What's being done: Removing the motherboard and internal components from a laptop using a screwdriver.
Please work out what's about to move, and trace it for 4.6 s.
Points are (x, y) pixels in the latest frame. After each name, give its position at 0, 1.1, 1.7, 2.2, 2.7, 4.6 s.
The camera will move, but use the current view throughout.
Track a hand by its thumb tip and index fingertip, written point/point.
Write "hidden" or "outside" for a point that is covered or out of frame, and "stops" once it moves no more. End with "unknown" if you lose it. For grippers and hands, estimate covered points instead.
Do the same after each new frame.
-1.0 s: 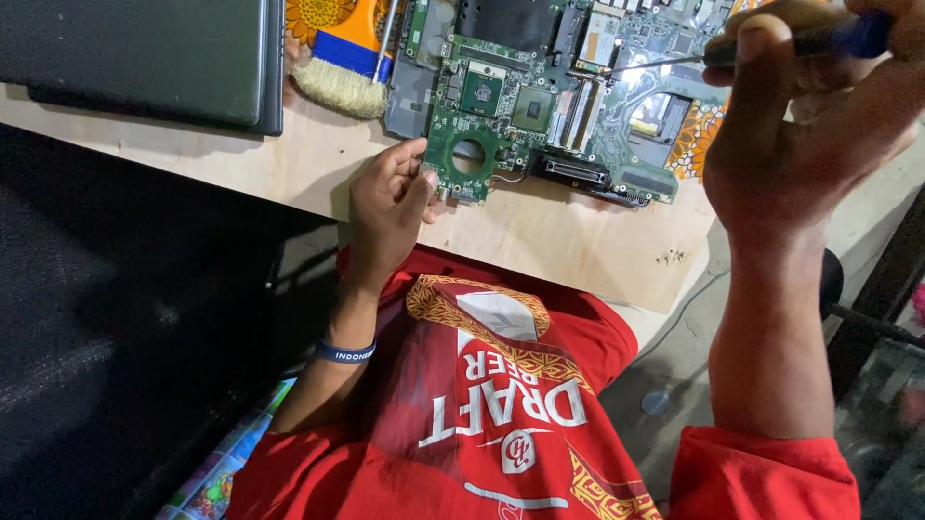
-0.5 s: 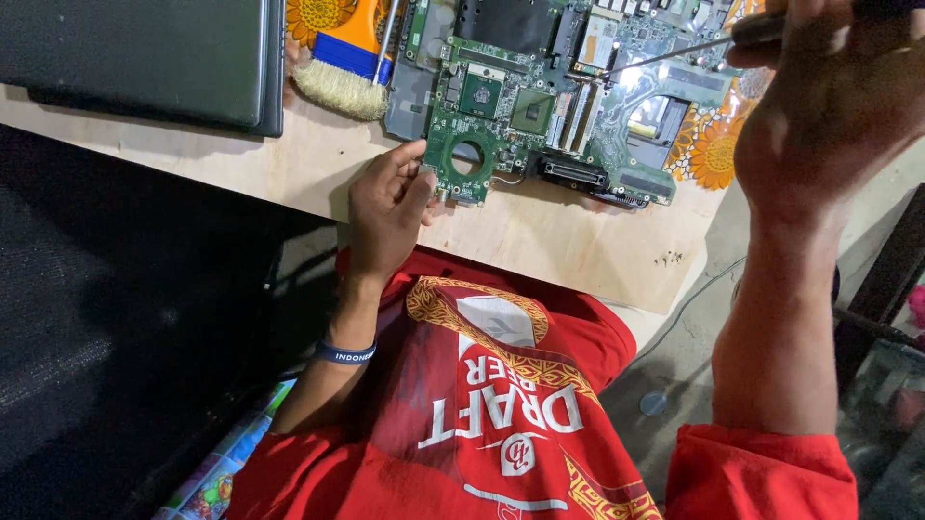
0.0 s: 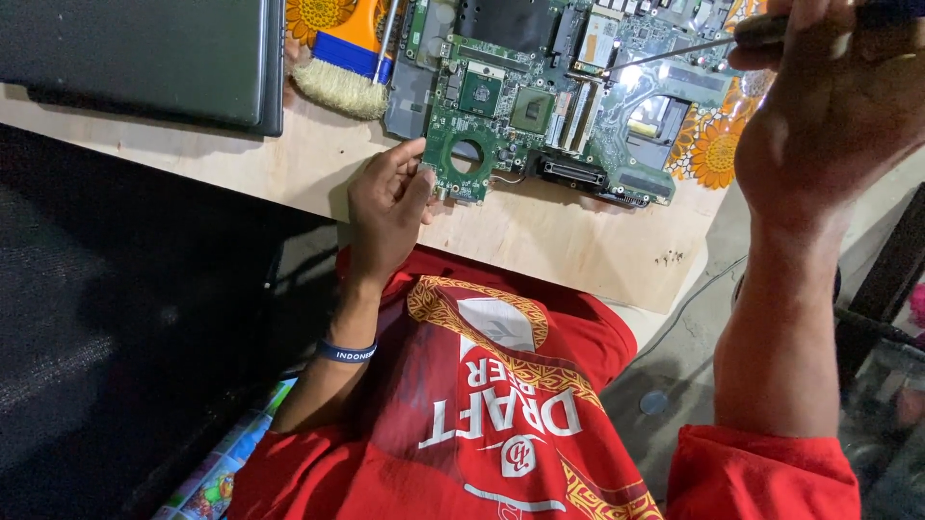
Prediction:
screwdriver with black and blue handle: (754, 30) (720, 19) hidden hidden hidden hidden
left hand: (433, 176)/(424, 144) (429, 173)/(423, 140) (737, 28)/outside (754, 31)/outside (754, 25)/(718, 2) (726, 20)/outside

